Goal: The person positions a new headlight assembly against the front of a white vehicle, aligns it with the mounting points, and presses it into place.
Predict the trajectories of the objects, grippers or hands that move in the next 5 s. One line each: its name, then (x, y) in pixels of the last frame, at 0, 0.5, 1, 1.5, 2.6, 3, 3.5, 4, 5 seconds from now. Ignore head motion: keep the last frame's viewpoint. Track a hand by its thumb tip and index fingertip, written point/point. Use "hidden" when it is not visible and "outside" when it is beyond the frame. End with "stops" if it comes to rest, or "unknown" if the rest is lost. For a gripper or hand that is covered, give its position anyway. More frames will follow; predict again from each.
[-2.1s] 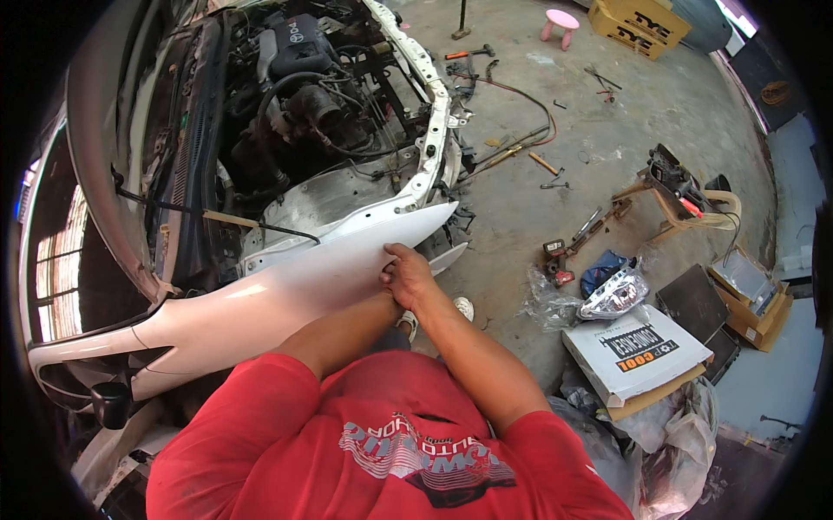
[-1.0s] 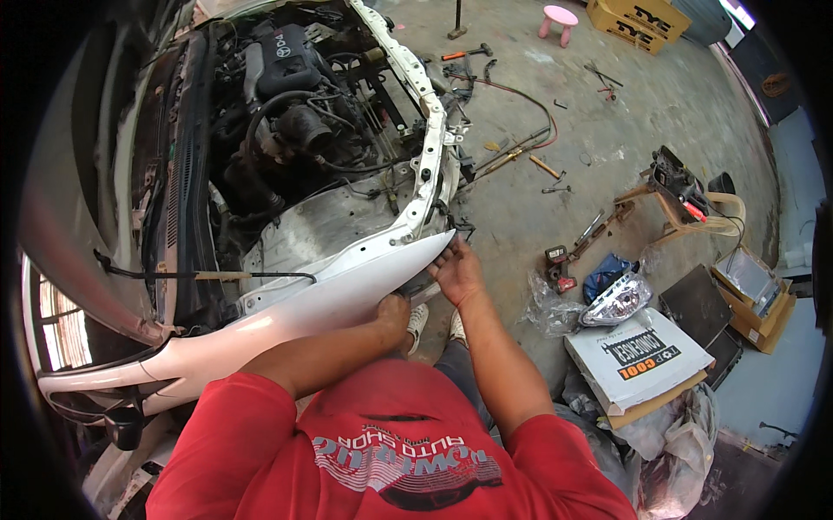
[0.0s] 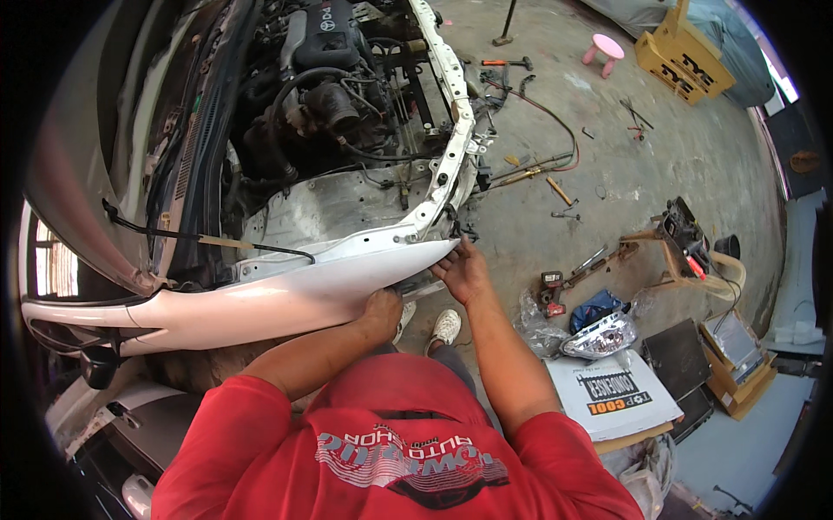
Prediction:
left hand: (393, 313)/(392, 301) (391, 315)/(390, 293) (407, 343)/(405, 327) (384, 326)/(386, 308) (362, 308)/(363, 290) (397, 331)/(399, 318) (385, 360)/(386, 358) (393, 344)/(393, 343) (487, 311)/(480, 313)
right hand: (460, 237)/(444, 238) (450, 272)/(436, 279) (455, 256)/(448, 256) (422, 290)/(409, 279) (367, 266)/(353, 265) (434, 295)/(423, 290) (550, 317)/(546, 316) (556, 319)/(554, 317) (566, 392)/(563, 391)

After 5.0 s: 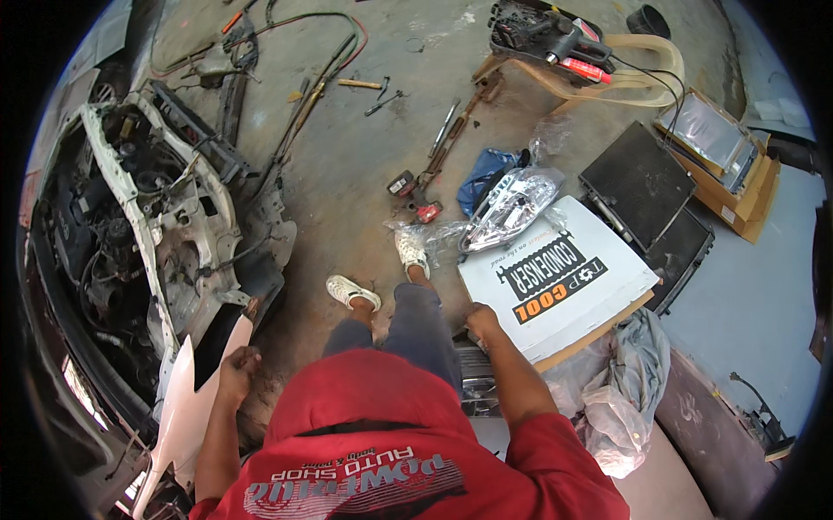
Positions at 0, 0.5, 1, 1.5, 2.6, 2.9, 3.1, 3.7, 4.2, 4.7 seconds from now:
chrome headlight assembly: (513, 208) (513, 208) (511, 208) (513, 198) (453, 256) (260, 349) (241, 380) (242, 325) (245, 278) (231, 266)
left hand: (257, 356)/(259, 356) (254, 362)/(255, 368) (250, 350)/(252, 352) (261, 349)/(265, 350) (300, 322)/(309, 318) (207, 367)/(218, 312) (216, 412)/(217, 362) (227, 390)/(242, 373) (224, 355)/(247, 346) (220, 357)/(246, 342)
right hand: (467, 320)/(467, 317) (494, 261)/(485, 267) (517, 245)/(511, 246) (520, 224)/(517, 222) (501, 268)/(518, 238) (381, 412)/(370, 382) (264, 406)/(235, 383) (207, 226)/(199, 217) (218, 182)/(214, 178) (209, 174)/(205, 171)

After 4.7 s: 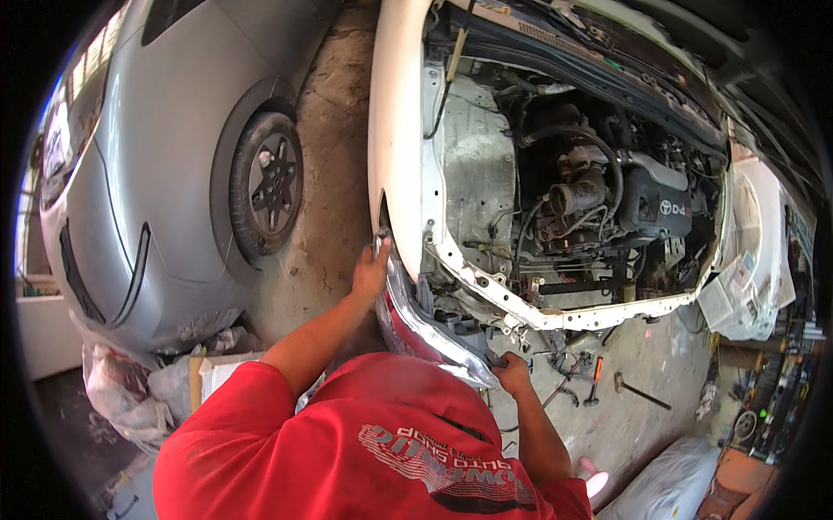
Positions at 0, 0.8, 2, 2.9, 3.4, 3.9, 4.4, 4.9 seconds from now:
chrome headlight assembly: (427, 328) (436, 328) (439, 311) (443, 290) (457, 282) (460, 280) (447, 279) (429, 294)
left hand: (387, 241)/(376, 248) (386, 222)/(376, 244) (376, 200)/(373, 219) (391, 279)/(421, 281) (400, 271)/(420, 284) (399, 271)/(408, 289) (398, 265)/(394, 268) (380, 261)/(389, 262)
right hand: (492, 370)/(500, 363) (503, 361)/(520, 348) (502, 343)/(519, 331) (520, 342)/(529, 333) (521, 337)/(531, 330) (528, 335)/(538, 334) (521, 339)/(540, 334) (516, 349)/(532, 333)

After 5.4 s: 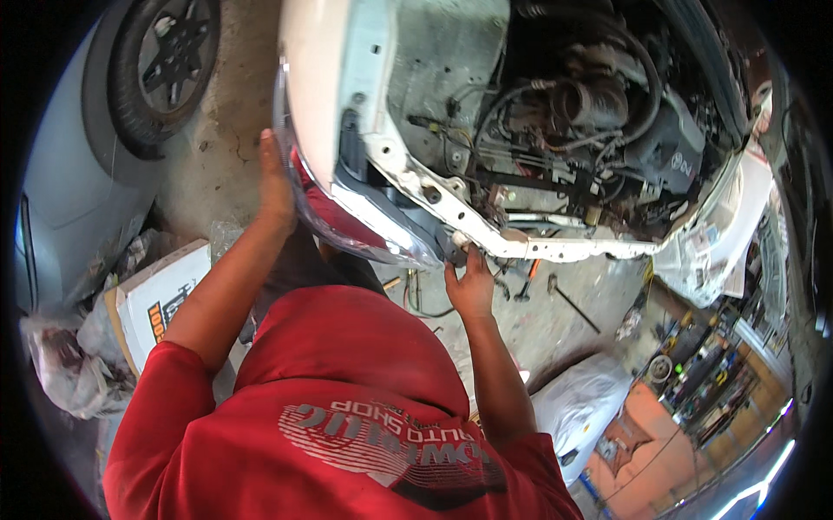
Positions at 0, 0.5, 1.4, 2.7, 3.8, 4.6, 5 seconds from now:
chrome headlight assembly: (354, 208) (350, 210) (360, 212) (333, 180) (332, 179) (337, 208) (341, 212)
left hand: (266, 131)/(292, 129) (256, 123)/(277, 111) (255, 84)/(276, 85) (297, 89)/(282, 81) (309, 93)/(286, 84) (287, 98)/(261, 96) (283, 99)/(252, 95)
right hand: (449, 264)/(472, 242) (438, 260)/(457, 241) (445, 247)/(443, 242) (438, 215)/(460, 213) (384, 137)/(378, 111) (420, 114)/(372, 104) (410, 118)/(357, 102)

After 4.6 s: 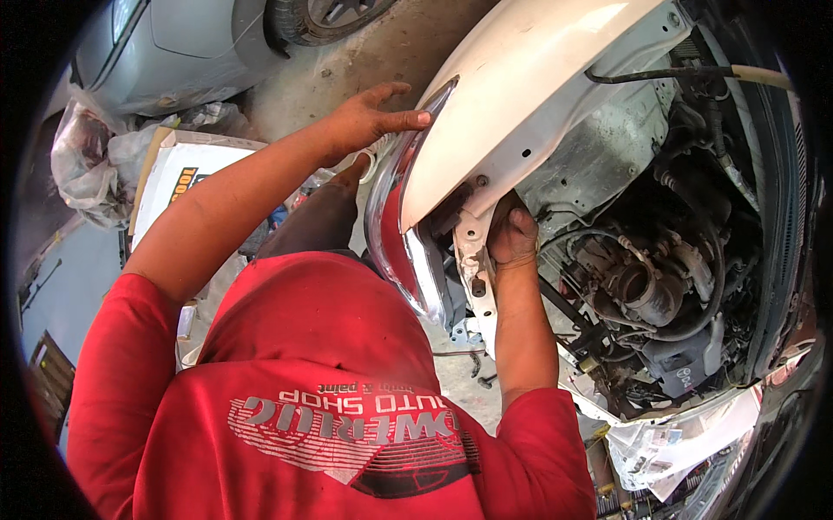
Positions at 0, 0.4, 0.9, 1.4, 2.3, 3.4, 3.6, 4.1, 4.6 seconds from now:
chrome headlight assembly: (400, 234) (401, 241) (412, 260) (400, 248) (398, 252) (408, 253) stops
left hand: (428, 120)/(406, 91) (425, 123)/(401, 88) (440, 192)/(429, 93) (379, 103)/(384, 107) (382, 133)/(402, 145) (460, 190)/(478, 157) (675, 209)/(699, 185) unknown
right hand: (519, 215)/(488, 170) (510, 215)/(479, 162) (484, 216)/(496, 165) (485, 352)/(484, 352) (430, 326)/(439, 327) (423, 330)/(433, 341) (419, 329)/(430, 339) (411, 327)/(422, 336) (407, 324)/(421, 333)

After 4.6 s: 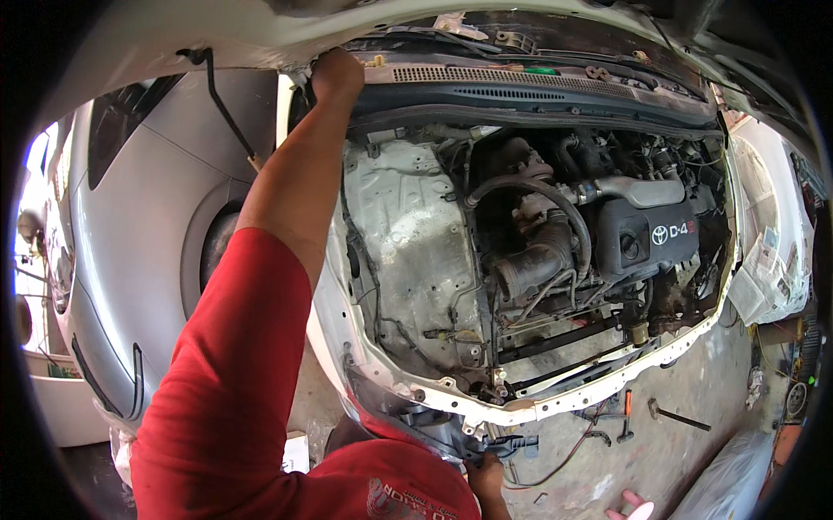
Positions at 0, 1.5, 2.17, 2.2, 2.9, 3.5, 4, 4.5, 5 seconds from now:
left hand: (354, 59)/(341, 60) (346, 366)/(346, 356) (345, 363)/(349, 324) (345, 362)/(351, 323) (340, 359)/(361, 337) (342, 363)/(344, 355) (342, 363)/(343, 353) (346, 357)/(354, 339) (342, 360)/(367, 340)

